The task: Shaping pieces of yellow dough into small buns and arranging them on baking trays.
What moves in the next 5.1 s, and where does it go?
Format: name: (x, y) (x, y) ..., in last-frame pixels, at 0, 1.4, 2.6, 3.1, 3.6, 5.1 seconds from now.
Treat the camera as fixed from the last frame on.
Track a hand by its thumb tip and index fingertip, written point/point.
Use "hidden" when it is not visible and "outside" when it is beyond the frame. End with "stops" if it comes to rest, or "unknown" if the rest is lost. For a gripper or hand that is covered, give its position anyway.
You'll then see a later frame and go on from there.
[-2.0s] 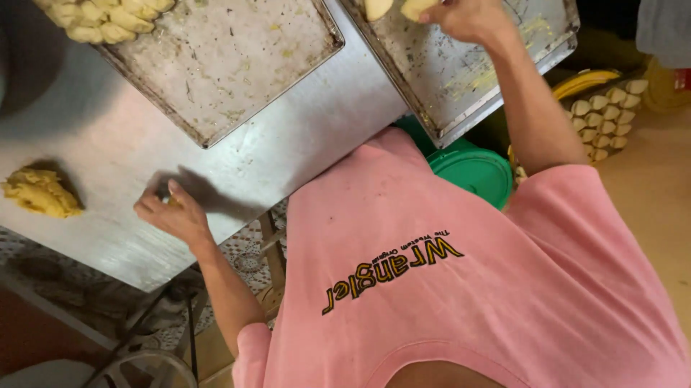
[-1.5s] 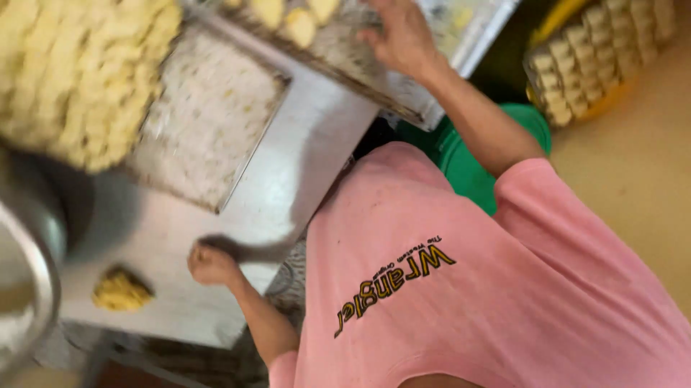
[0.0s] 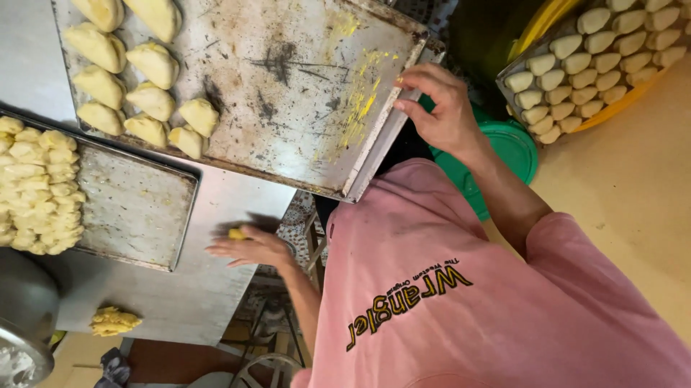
small roll of yellow filling: (236, 234) (238, 223) (229, 234) (197, 241) stops
piece of yellow filling: hidden hidden (355, 106) (383, 143) (362, 130) (195, 326)
left hand: (240, 227)/(207, 243) (249, 224)/(222, 227) (232, 229)/(224, 231) unknown
right hand: (393, 98)/(397, 82) (335, 137)/(332, 124) (349, 118)/(348, 98) (367, 160)/(375, 146) (338, 144)/(344, 132) (200, 330)/(177, 315)

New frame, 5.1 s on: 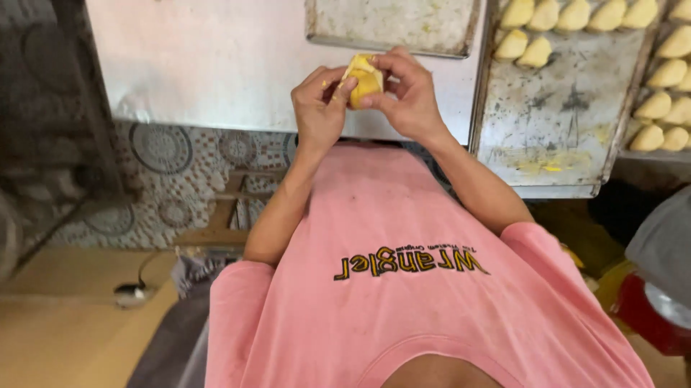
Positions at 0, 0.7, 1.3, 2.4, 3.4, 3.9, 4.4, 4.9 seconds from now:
pale dough bun: (365, 75) (259, 55) (258, 54) (251, 72) (443, 80) (540, 84) (570, 60) (570, 60)
small roll of yellow filling: (373, 65) (373, 65) (373, 65) (373, 65) (373, 65) (384, 71) (363, 71) (364, 78)
piece of yellow filling: (364, 89) (255, 61) hidden hidden hidden hidden hidden hidden
left hand: (349, 78)/(352, 71) (238, 29)/(267, 25) (270, 58)/(263, 14) (232, 85)/(227, 54) (256, 71)/(270, 65) (368, 88)/(382, 60) (349, 79)/(358, 58) (360, 90)/(356, 76)
right hand: (360, 97)/(367, 65) (256, 99)/(254, 50) (241, 84)/(248, 63) (209, 26)/(216, 8) (261, 93)/(272, 71) (528, 97)/(552, 73) (622, 75)/(650, 39) outside

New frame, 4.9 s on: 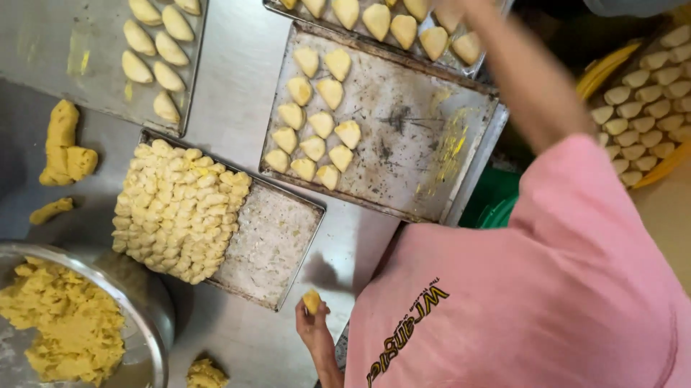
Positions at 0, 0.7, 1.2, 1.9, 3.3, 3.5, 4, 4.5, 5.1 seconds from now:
pale dough bun: hidden hidden hidden (216, 283) outside outside (305, 356) outside outside
small roll of yellow filling: (312, 302) (302, 355) (357, 273) (377, 260) outside outside (309, 350) outside outside
left hand: (320, 303)/(311, 294) (308, 364)/(294, 361) (233, 298)/(226, 291) (226, 283)/(214, 288) outside outside (297, 364)/(304, 352) outside outside/(273, 385)
right hand: (399, 15)/(390, 11) (306, 346)/(296, 337) (353, 269)/(358, 261) (360, 264)/(369, 262) outside outside (316, 350)/(298, 343) outside/(295, 382) outside

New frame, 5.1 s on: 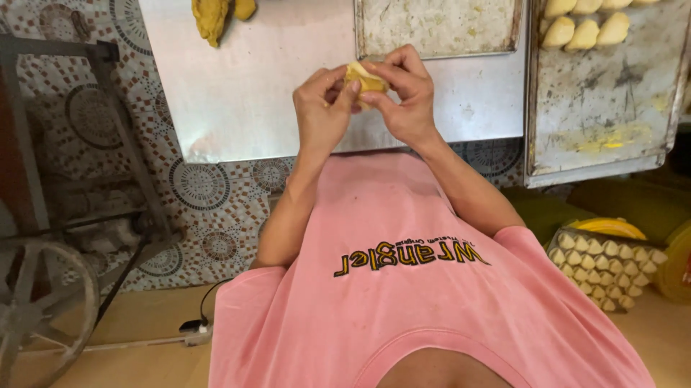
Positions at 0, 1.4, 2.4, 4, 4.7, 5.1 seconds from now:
pale dough bun: (364, 79) hidden (308, 87) (587, 55) (633, 26) (633, 26)
large lump of yellow filling: (211, 18) (211, 18) (211, 18) (211, 18) (211, 18) outside
left hand: (359, 86)/(356, 68) (341, 72)/(315, 47) (275, 119)/(267, 90) (476, 102)/(502, 78) (360, 27)/outside (261, 30)/outside
right hand: (362, 91)/(368, 64) (342, 104)/(344, 70) (249, 59)/(268, 31) (592, 55)/(596, 65) (613, 37)/(629, 14) (468, 122)/(480, 105)

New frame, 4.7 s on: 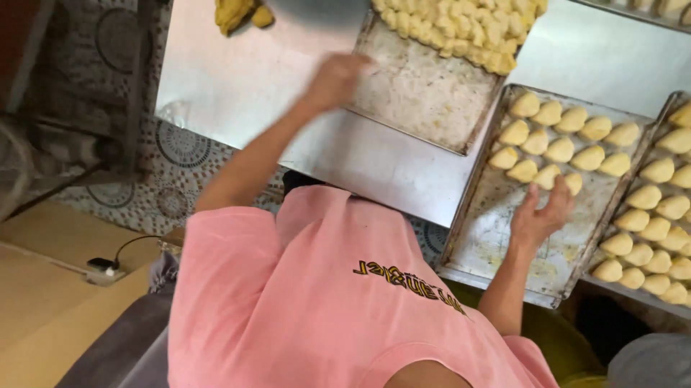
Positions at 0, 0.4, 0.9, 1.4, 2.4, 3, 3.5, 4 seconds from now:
large lump of yellow filling: (232, 13) outside outside (256, 21) (257, 77) (255, 96) (265, 52) (256, 91)
left hand: (352, 82)/(373, 68) (273, 44)/outside outside unknown
right hand: (532, 188)/(554, 176) (402, 201)/(419, 192) (367, 219)/(393, 212) (409, 234)/(424, 224) (287, 82)/(284, 75) (254, 118)/(253, 87) unknown

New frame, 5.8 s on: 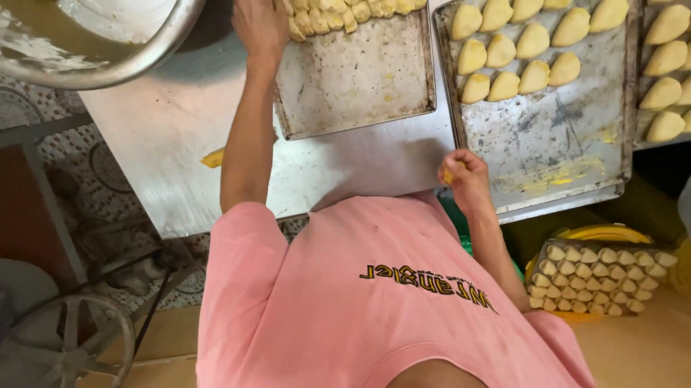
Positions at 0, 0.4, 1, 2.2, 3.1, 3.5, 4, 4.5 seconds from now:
pale dough piece: hidden hidden (264, 173) (313, 183) (253, 181) (236, 205) (265, 195) (229, 224)
piece of yellow filling: (447, 175) (465, 177) (302, 184) (338, 186) (253, 181) (237, 208) (270, 203) (226, 226)
right hand: (445, 158)/(450, 158) (462, 154)/(463, 161) (273, 182)/(273, 175) (331, 195)/(334, 174) (266, 185)/(257, 165) (239, 187)/(229, 169) (262, 198)/(266, 193) (242, 213)/(244, 200)

